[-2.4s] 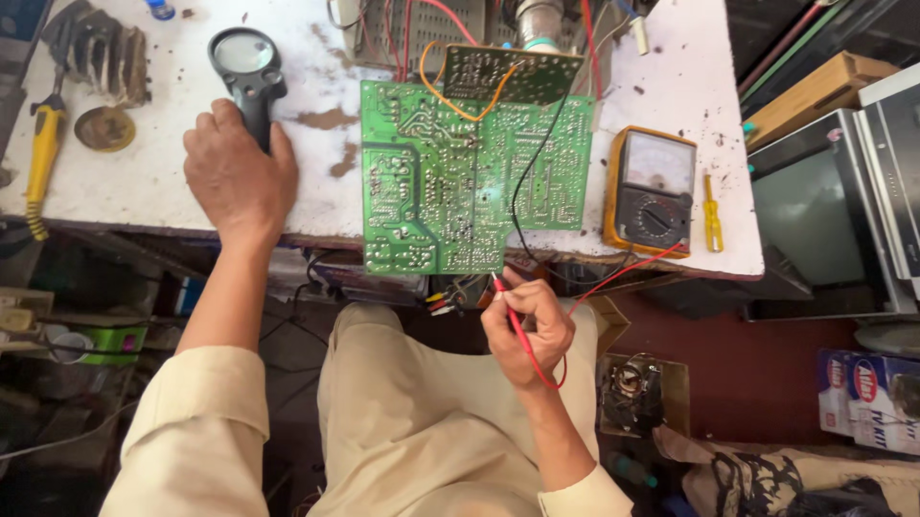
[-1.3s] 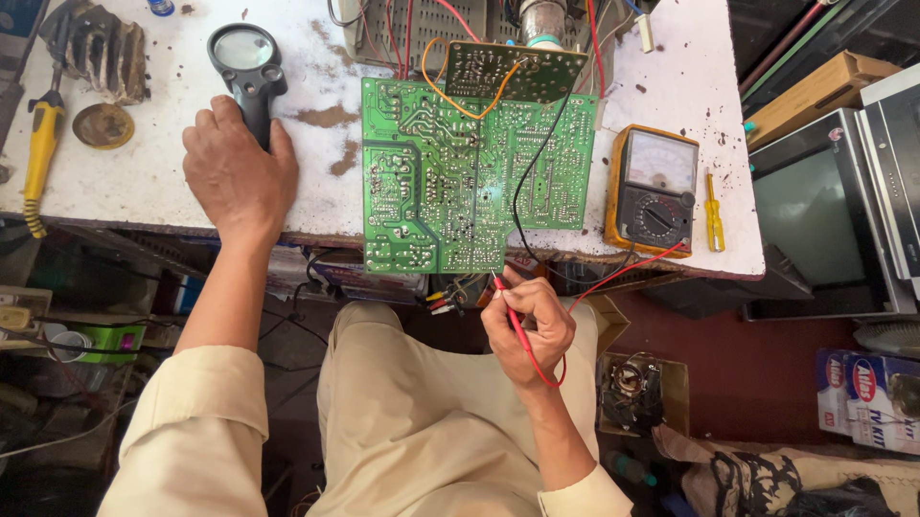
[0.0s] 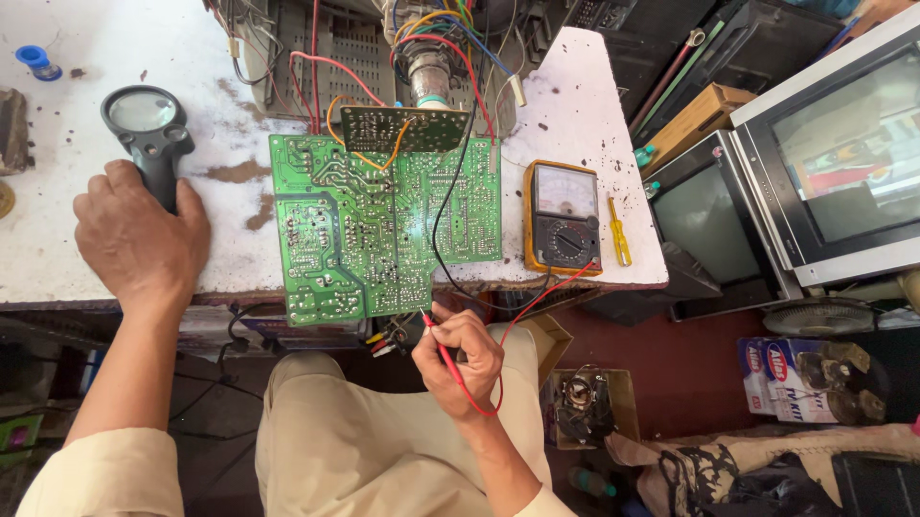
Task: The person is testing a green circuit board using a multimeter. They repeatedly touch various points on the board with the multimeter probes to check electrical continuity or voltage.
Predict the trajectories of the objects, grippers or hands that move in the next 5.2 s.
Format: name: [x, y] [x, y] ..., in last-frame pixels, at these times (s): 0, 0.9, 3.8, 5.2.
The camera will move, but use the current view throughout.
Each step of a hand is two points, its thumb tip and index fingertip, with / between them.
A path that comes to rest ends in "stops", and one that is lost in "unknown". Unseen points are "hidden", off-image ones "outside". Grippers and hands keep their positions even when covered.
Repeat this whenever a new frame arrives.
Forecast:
red multimeter probe: [444, 353] [437, 344] [463, 351] [441, 314]
left hand: [180, 193]/[130, 186] [185, 168]/[124, 150] unknown
right hand: [429, 326]/[441, 336] [420, 324]/[428, 319] [444, 328]/[453, 322] [425, 300]/[435, 295]

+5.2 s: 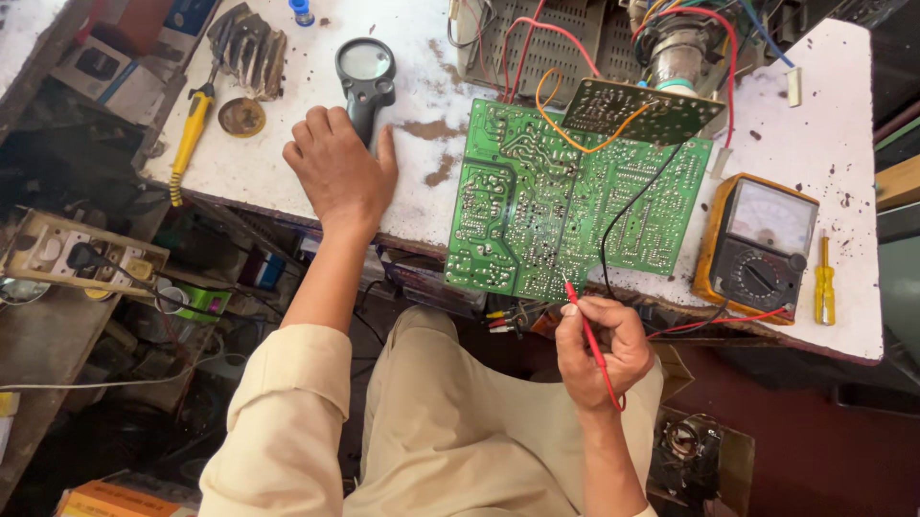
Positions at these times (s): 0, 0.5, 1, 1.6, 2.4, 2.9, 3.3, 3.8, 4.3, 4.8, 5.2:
red multimeter probe: [586, 327] [573, 324] [574, 334] [563, 322] [557, 319] [557, 318] [557, 318] [557, 318] [557, 317] [574, 328] [569, 321]
right hand: [572, 308]/[584, 306] [560, 309]/[574, 301] [558, 313]/[569, 316] [550, 302]/[559, 304] [542, 295]/[552, 299] [543, 296]/[552, 297] [541, 296]/[552, 299] [542, 296]/[551, 298] [543, 295]/[553, 301] [561, 303]/[570, 312] [557, 301]/[565, 303]

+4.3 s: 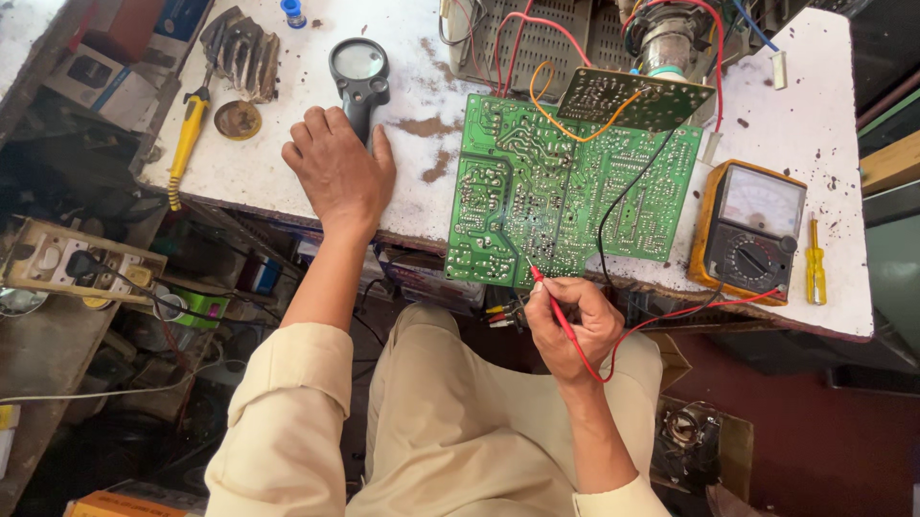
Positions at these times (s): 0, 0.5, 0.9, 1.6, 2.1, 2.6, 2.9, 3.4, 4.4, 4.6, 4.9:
red multimeter probe: [553, 304] [571, 315] [566, 309] [558, 317] [554, 302] [555, 281] [551, 281] [525, 319] [484, 358] [494, 356] [519, 317]
right hand: [539, 284]/[549, 289] [557, 292]/[566, 299] [553, 289]/[561, 291] [545, 301]/[555, 295] [539, 281]/[550, 284] [541, 261]/[549, 264] [537, 261]/[545, 261] [513, 304]/[520, 293] [472, 354]/[476, 342] [483, 346]/[490, 340] [508, 313]/[517, 302]

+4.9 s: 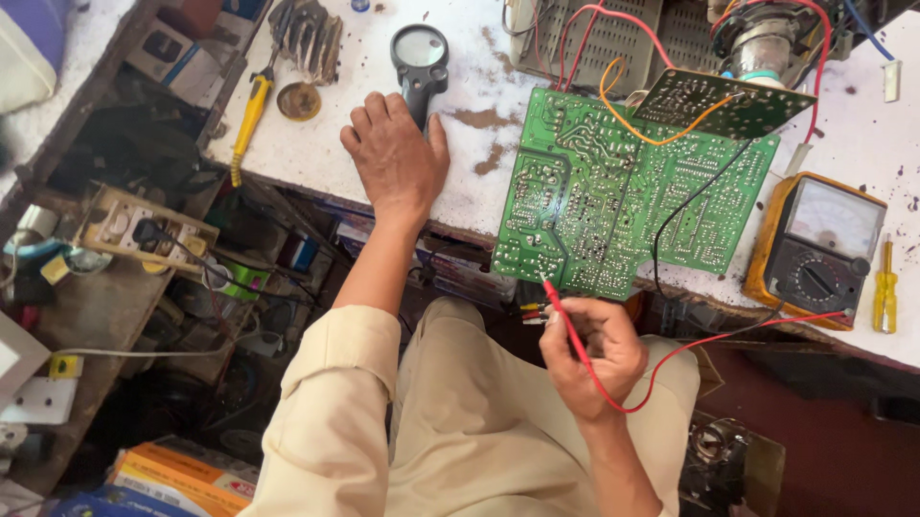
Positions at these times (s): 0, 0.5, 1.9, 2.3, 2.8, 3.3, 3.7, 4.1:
red multimeter probe: [565, 320] [554, 306] [556, 304] [547, 292] [551, 295] [559, 299] [552, 293] [555, 289]
left hand: [435, 120]/[395, 104] [434, 121]/[396, 107] [434, 119]/[394, 103] [434, 119]/[393, 103] [434, 120]/[394, 104] [432, 118]/[388, 99] [416, 136]/[383, 121] [432, 118]/[389, 102]
right hand: [553, 315]/[565, 305] [543, 293]/[554, 295] [549, 299]/[562, 290] [537, 283]/[545, 286] [541, 284]/[550, 288] [543, 287]/[554, 290] [541, 288]/[555, 295] [545, 283]/[553, 286]

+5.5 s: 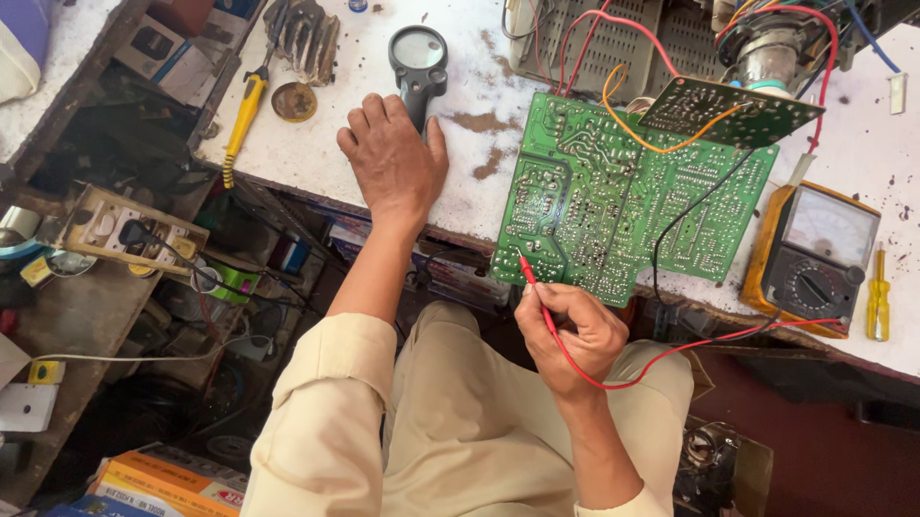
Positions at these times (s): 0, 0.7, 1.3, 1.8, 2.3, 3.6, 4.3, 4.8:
left hand: [433, 124]/[394, 106] [413, 143]/[382, 133] [414, 142]/[381, 132] [418, 140]/[386, 128] [417, 140]/[382, 125] [433, 121]/[393, 106] [417, 140]/[381, 126] [417, 139]/[382, 127]

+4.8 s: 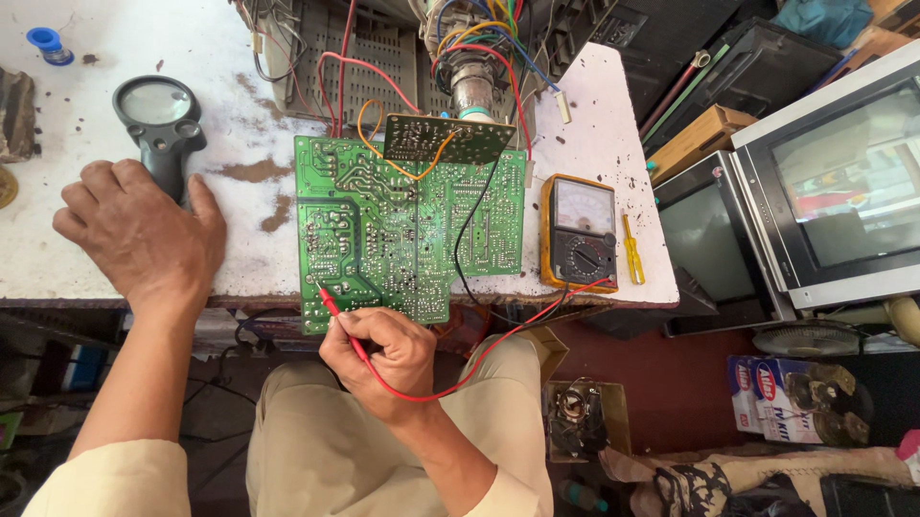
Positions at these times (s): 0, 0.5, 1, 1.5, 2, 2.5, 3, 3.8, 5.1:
red multimeter probe: [344, 326] [351, 331] [670, 281] [615, 257] [605, 249] [491, 329] [353, 327] [351, 329] [377, 314]
left hand: [189, 199]/[137, 194] [189, 199]/[134, 192] [189, 200]/[136, 191] [200, 180]/[141, 172] [201, 180]/[142, 171] [203, 180]/[142, 170] [200, 181]/[141, 169] [196, 192]/[134, 184] [202, 184]/[143, 176]
right hand: [331, 323]/[349, 330] [350, 331]/[363, 326] [662, 260]/[659, 258] [588, 263]/[597, 261] [590, 263]/[600, 264] [483, 316]/[489, 305] [341, 319]/[348, 313] [336, 320]/[345, 324] [366, 311]/[376, 299]

